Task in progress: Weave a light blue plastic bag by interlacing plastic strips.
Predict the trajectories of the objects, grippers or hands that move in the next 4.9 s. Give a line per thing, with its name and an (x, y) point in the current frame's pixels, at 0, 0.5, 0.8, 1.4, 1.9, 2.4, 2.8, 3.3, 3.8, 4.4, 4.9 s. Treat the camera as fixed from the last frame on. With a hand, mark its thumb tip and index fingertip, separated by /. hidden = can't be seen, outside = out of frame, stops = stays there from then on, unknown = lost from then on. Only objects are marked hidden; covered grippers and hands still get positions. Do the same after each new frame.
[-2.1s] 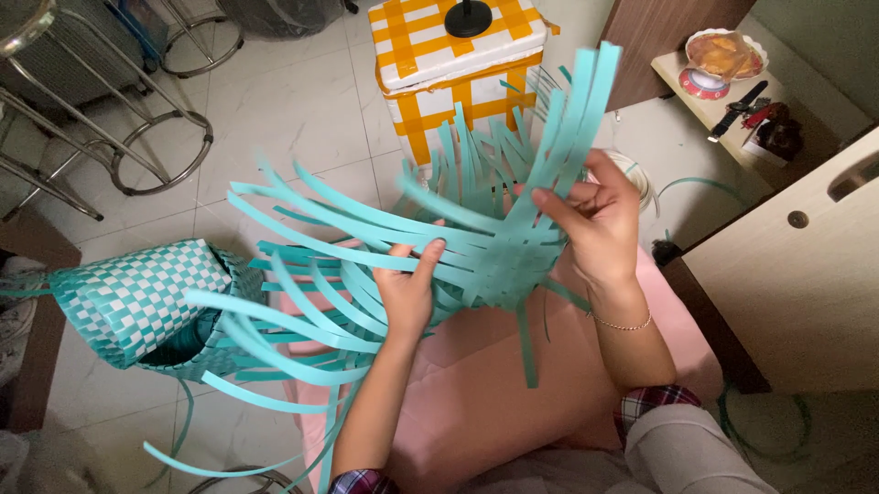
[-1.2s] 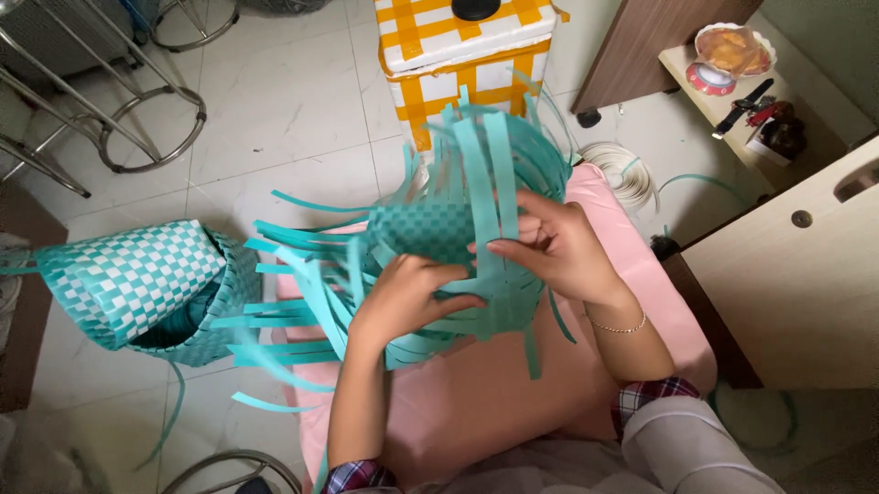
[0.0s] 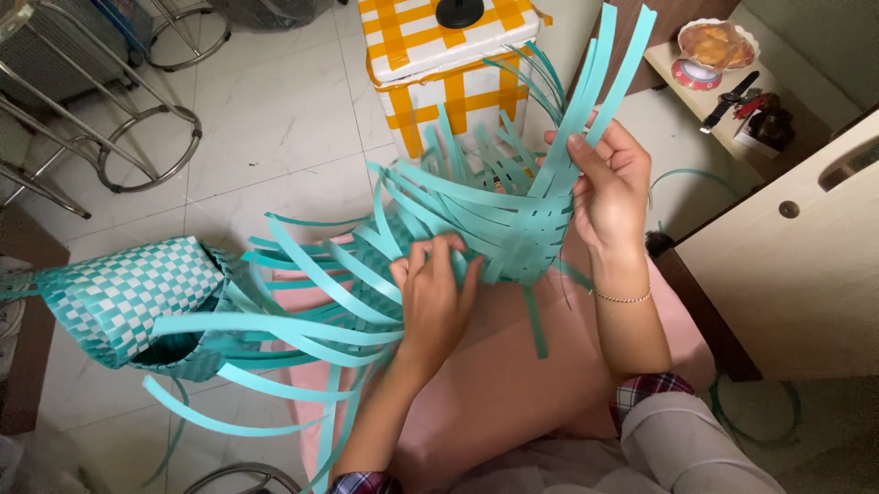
partly woven light blue plastic bag: (464, 240) (464, 237) (469, 229) (465, 237) (456, 241) (457, 243) (454, 247) (455, 251) (448, 256) (438, 255) (433, 252)
left hand: (481, 261)/(463, 254) (487, 259)/(446, 223) (481, 268)/(451, 222) (498, 267)/(492, 255) (466, 294)/(476, 279) (464, 298)/(474, 283) (458, 293)/(459, 288) (459, 288)/(463, 289) (480, 286)/(445, 261) (481, 269)/(470, 282) (466, 261)/(481, 264)
right hand: (570, 139)/(574, 116) (584, 140)/(587, 116) (607, 138)/(611, 112) (574, 152)/(578, 127) (541, 163)/(549, 134) (524, 181)/(528, 152) (525, 181)/(529, 152) (526, 174)/(530, 146) (481, 222)/(478, 197) (475, 286)/(451, 213) (492, 276)/(493, 267)

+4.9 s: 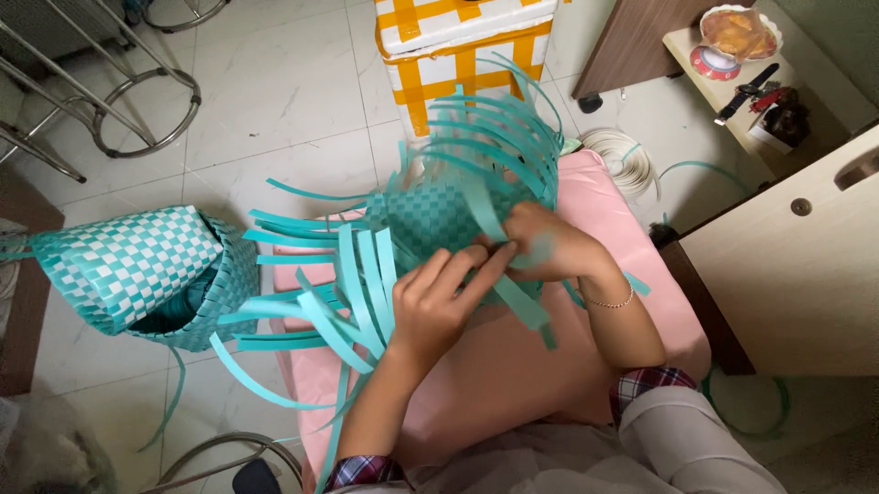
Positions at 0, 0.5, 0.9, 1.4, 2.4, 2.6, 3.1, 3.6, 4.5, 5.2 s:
partly woven light blue plastic bag: (446, 236) (464, 215) (467, 211) (473, 200) (471, 208) (472, 207) (470, 219) (466, 218) (467, 222) (467, 213)
left hand: (487, 248)/(502, 251) (471, 240)/(467, 234) (488, 234)/(474, 221) (490, 239)/(478, 236) (483, 227)/(480, 214) (485, 232)/(463, 206) (500, 247)/(484, 223) (491, 239)/(476, 221) (475, 222)/(430, 180) (483, 233)/(466, 234)
right hand: (504, 263)/(506, 253) (523, 205)/(547, 154) (523, 200)/(547, 155) (543, 164)/(574, 131) (516, 183)/(544, 180) (521, 178)/(551, 173) (530, 252)/(520, 217) (498, 259)/(492, 205) (500, 268)/(493, 244) (498, 226)/(510, 210)

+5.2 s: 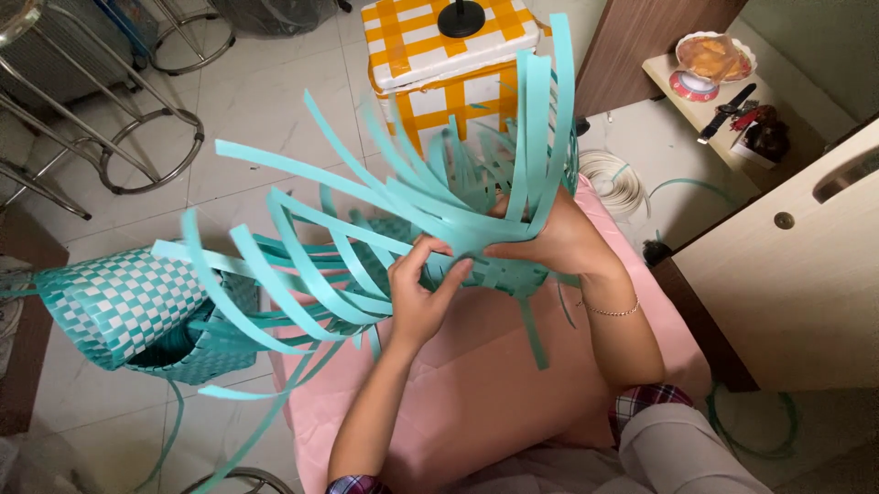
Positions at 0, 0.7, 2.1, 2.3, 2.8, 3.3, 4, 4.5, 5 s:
left hand: (469, 259)/(454, 259) (459, 256)/(449, 267) (435, 239)/(432, 279) (433, 233)/(443, 258) (441, 241)/(445, 247) (453, 259)/(437, 277) (469, 263)/(456, 265) (454, 245)/(447, 232) (461, 249)/(447, 237)
right hand: (482, 252)/(492, 236) (486, 267)/(492, 228) (488, 244)/(483, 206) (488, 242)/(482, 212) (493, 260)/(488, 244) (494, 247)/(493, 234) (482, 231)/(485, 206) (481, 247)/(476, 229) (491, 265)/(485, 256)

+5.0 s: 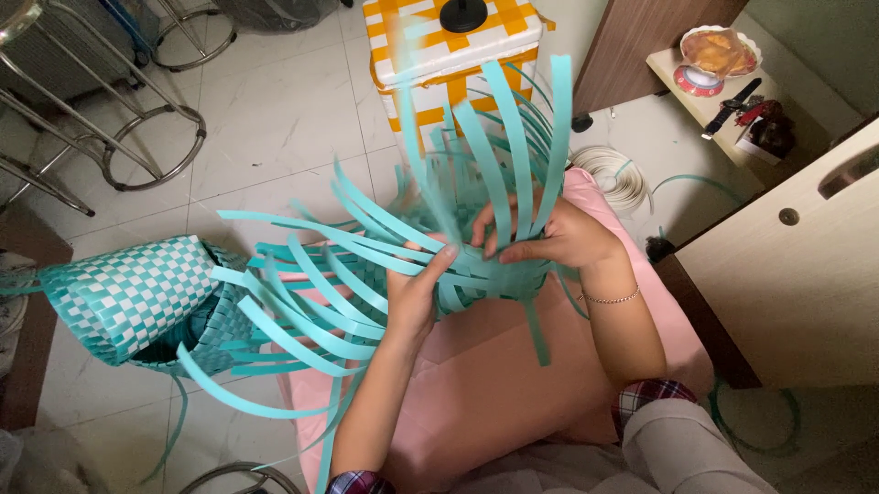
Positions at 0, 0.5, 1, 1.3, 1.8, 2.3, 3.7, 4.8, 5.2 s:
partly woven light blue plastic bag: (450, 254) (455, 252) (464, 256) (465, 255) (472, 246) (455, 262) (448, 260) (467, 238) (465, 233)
left hand: (462, 247)/(448, 235) (477, 259)/(457, 238) (497, 278)/(485, 249) (502, 272)/(478, 249) (416, 242)/(370, 210) (475, 299)/(465, 244) (467, 268)/(469, 254) (475, 264)/(464, 260) (454, 255)/(441, 259)
right hand: (492, 263)/(486, 255) (496, 239)/(485, 214) (508, 224)/(517, 181) (510, 213)/(526, 175) (547, 186)/(562, 173) (498, 215)/(498, 196) (481, 253)/(473, 209) (525, 184)/(532, 149) (525, 189)/(532, 154)

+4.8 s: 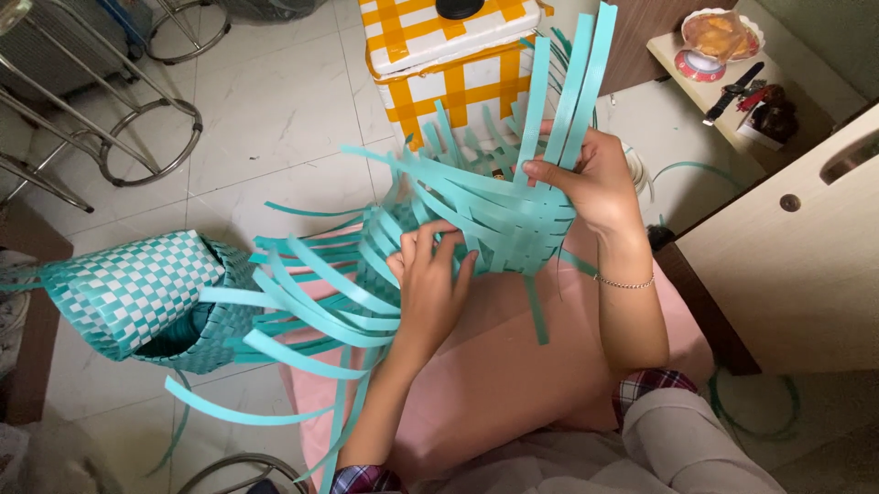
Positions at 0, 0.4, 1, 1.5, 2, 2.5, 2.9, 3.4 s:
partly woven light blue plastic bag: (464, 226) (463, 222) (464, 226) (466, 224) (466, 234) (425, 235) (425, 225) (432, 226)
left hand: (473, 253)/(462, 249) (452, 245)/(439, 249) (478, 259)/(456, 265) (488, 252)/(471, 251) (451, 256)/(438, 258) (411, 237)/(389, 226) (402, 235)/(369, 201) (396, 234)/(386, 219)
right hand: (523, 170)/(530, 134) (522, 175)/(529, 140) (512, 181)/(518, 147) (516, 174)/(522, 141) (523, 190)/(534, 174) (458, 155)/(466, 148) stops

